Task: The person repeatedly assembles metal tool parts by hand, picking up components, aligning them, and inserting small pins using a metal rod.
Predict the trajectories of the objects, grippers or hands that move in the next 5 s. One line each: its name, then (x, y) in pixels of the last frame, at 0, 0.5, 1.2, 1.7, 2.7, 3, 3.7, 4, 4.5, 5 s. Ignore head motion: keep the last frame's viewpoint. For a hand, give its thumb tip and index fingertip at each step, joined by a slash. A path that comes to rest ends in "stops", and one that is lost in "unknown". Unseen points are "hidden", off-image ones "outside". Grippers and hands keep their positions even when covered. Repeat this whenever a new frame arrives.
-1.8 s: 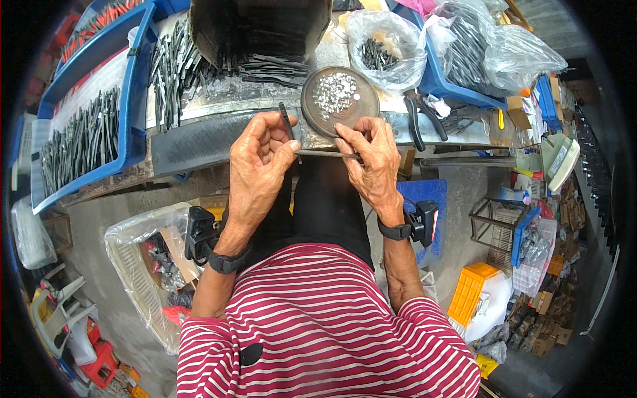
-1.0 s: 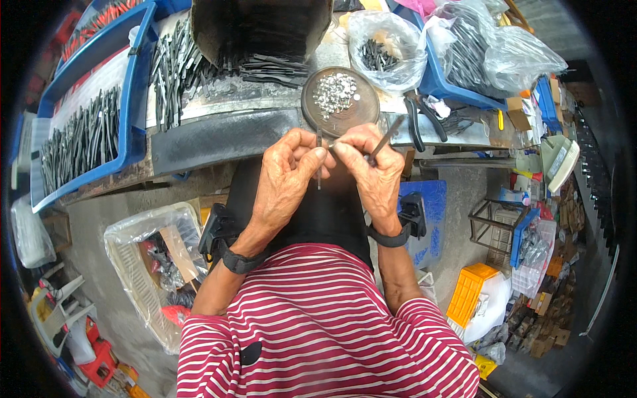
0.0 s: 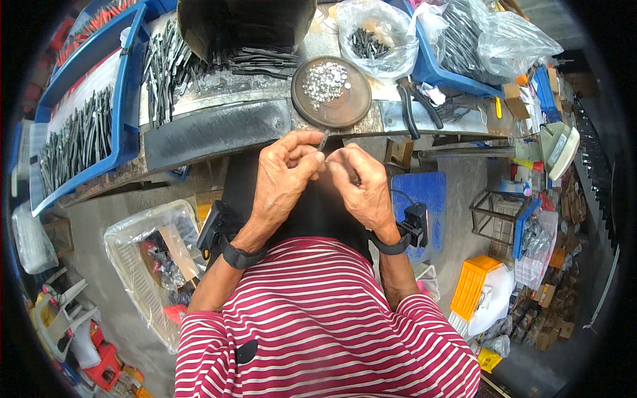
metal file with black handle: (352, 174) (376, 154) (374, 155) (377, 153) (390, 95) (374, 48) (376, 33) (406, 77) (386, 114) (385, 117)
thin black strip: (321, 147) (327, 156) (321, 158) (326, 160) (321, 145) (315, 140) (310, 141) (313, 144) (319, 146) (320, 146)
small metal hinge pin: hidden hidden hidden hidden hidden hidden hidden (359, 81) (337, 126) (335, 130)
left hand: (321, 156)/(321, 140) (329, 165)/(328, 151) (324, 167)/(325, 151) (329, 169)/(328, 156) (319, 152)/(325, 143) (311, 149)/(316, 139) (309, 148)/(313, 132) (312, 149)/(314, 133) (317, 154)/(316, 134) (316, 154)/(314, 136)
right hand: (334, 165)/(337, 164) (344, 151)/(342, 149) (343, 155)/(342, 150) (342, 151)/(338, 152) (361, 98)/(360, 102) (372, 56)/(367, 52) (370, 41)/(374, 37) (370, 74)/(369, 73) (348, 113)/(348, 110) (346, 117)/(345, 115)

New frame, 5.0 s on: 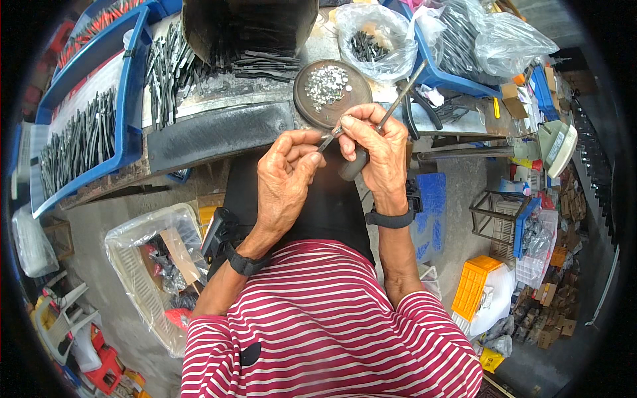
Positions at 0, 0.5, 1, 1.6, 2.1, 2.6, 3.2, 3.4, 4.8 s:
metal file with black handle: (386, 117) (385, 119) (385, 121) (377, 125) (377, 124) (382, 125) (399, 112) (412, 99) (448, 109)
thin black strip: (322, 146) (321, 147) (321, 147) (319, 147) (318, 144) (319, 140) (327, 128) stops
small metal hinge pin: (337, 130) (336, 131) (335, 132) (330, 135) (332, 132) (333, 132) (347, 106) (342, 112) (345, 115)
left hand: (319, 155)/(316, 137) (317, 156)/(316, 137) (317, 153)/(313, 134) (313, 153)/(311, 136) (316, 150)/(317, 137) (317, 145)/(320, 132) (324, 132)/(326, 122) (322, 129)/(323, 117) (326, 129)/(327, 121)

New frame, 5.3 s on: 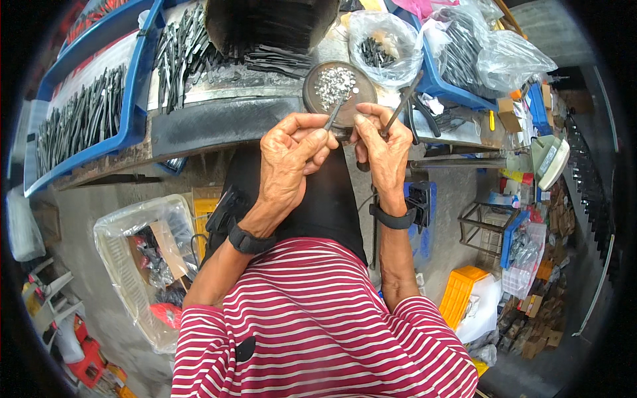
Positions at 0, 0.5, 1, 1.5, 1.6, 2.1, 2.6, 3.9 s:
metal file with black handle: (390, 123) (346, 114) (354, 123) (365, 115) (367, 115) (387, 136) (384, 138) (386, 121)
thin black strip: (328, 123) (316, 128) (318, 130) (323, 131) (324, 130) (331, 129) stops
small metal hinge pin: (340, 101) (326, 109) (330, 108) (336, 108) (337, 107) (344, 104) stops
left hand: (325, 132)/(326, 119) (312, 136)/(314, 125) (313, 138)/(315, 128) (318, 138)/(320, 127) (318, 139)/(322, 127) (324, 137)/(327, 125) stops
right hand: (360, 119)/(359, 108) (349, 118)/(351, 98) (350, 131)/(352, 117) (351, 128)/(352, 120) (353, 124)/(356, 118) (340, 130)/(343, 125) (340, 132)/(347, 126) (340, 126)/(349, 102)

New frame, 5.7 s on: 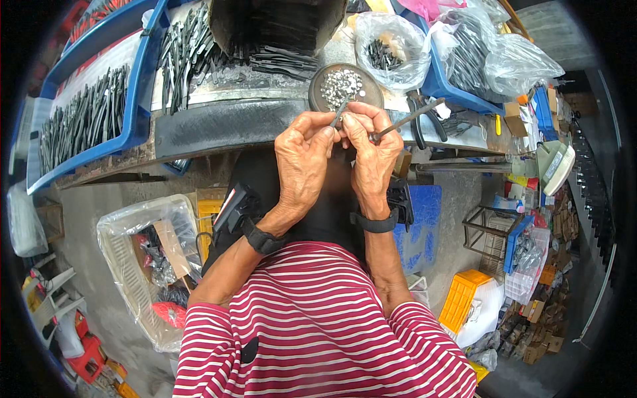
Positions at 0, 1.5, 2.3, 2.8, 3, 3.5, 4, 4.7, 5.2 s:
thin black strip: (335, 120) (342, 120) (335, 121) hidden hidden hidden (295, 93) hidden hidden
left hand: (331, 129)/(335, 119) (337, 128)/(341, 116) (330, 129)/(336, 120) (348, 132)/(357, 125) (350, 134)/(360, 129) (349, 132)/(349, 125) (280, 111)/(288, 98) (179, 84)/(171, 54) (240, 76)/(252, 60)
right hand: (348, 116)/(351, 108) (360, 109)/(355, 104) (341, 122)/(342, 118) (364, 117)/(360, 124) (366, 118)/(363, 132) (368, 115)/(358, 134) (368, 126)/(358, 133) (354, 128)/(348, 134) (353, 131)/(351, 134)

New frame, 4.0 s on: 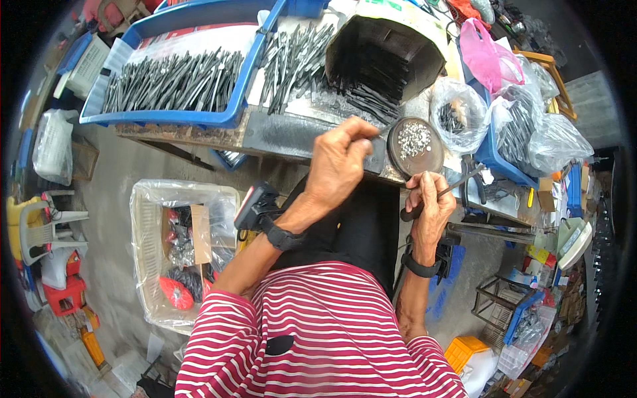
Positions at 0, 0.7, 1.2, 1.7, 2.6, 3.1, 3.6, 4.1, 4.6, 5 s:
metal file with black handle: (444, 192) (436, 185) (438, 188) (444, 188) (406, 176) (436, 175) (450, 175) (451, 180) (446, 178) (443, 179)
thin black strip: hidden hidden hidden hidden hidden (391, 140) (399, 166) (401, 167) (401, 169) (399, 172)
left hand: (365, 143)/(374, 134) (277, 89)/(278, 59) (334, 102)/(348, 92) (351, 112)/(366, 106) (356, 110)/(365, 108) (383, 140)/(386, 138) (396, 171)/(401, 163) (397, 174)/(402, 165) stops
right hand: (428, 175)/(419, 180) (417, 174)/(410, 178) (416, 177)/(413, 178) (422, 177)/(419, 177) (404, 180)/(409, 167) (418, 170)/(420, 169) (420, 162)/(420, 156) (418, 168)/(418, 159) stops

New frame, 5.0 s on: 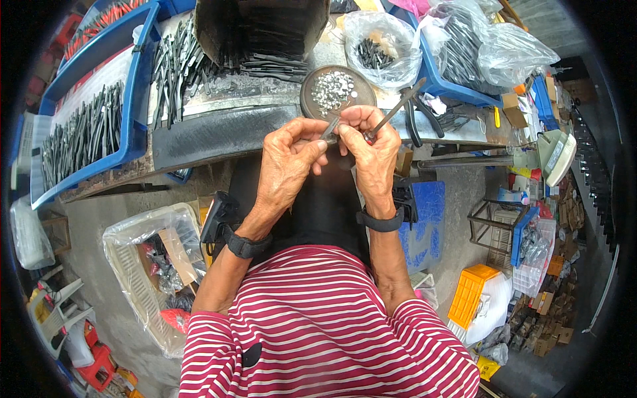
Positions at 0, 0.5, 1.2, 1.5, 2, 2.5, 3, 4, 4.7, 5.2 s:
metal file with black handle: (380, 125) (382, 125) (379, 126) (382, 129) (382, 130) (384, 132) (390, 110) (368, 40) (384, 47) (395, 91)
left hand: (324, 143)/(327, 130) (323, 143)/(327, 133) (322, 146)/(327, 135) (320, 147)/(326, 138) (317, 147)/(325, 133) (314, 140)/(324, 125) (319, 137)/(325, 128) (311, 138)/(315, 134) (313, 139)/(316, 133) (319, 141)/(321, 137)
right hand: (345, 125)/(345, 116) (345, 126)/(348, 116) (341, 128)/(348, 117) (343, 128)/(350, 120) (342, 128)/(351, 118) (348, 133)/(357, 109) (359, 115)/(360, 99) (368, 49)/(371, 46) (379, 59)/(379, 53) (368, 95)/(367, 87)

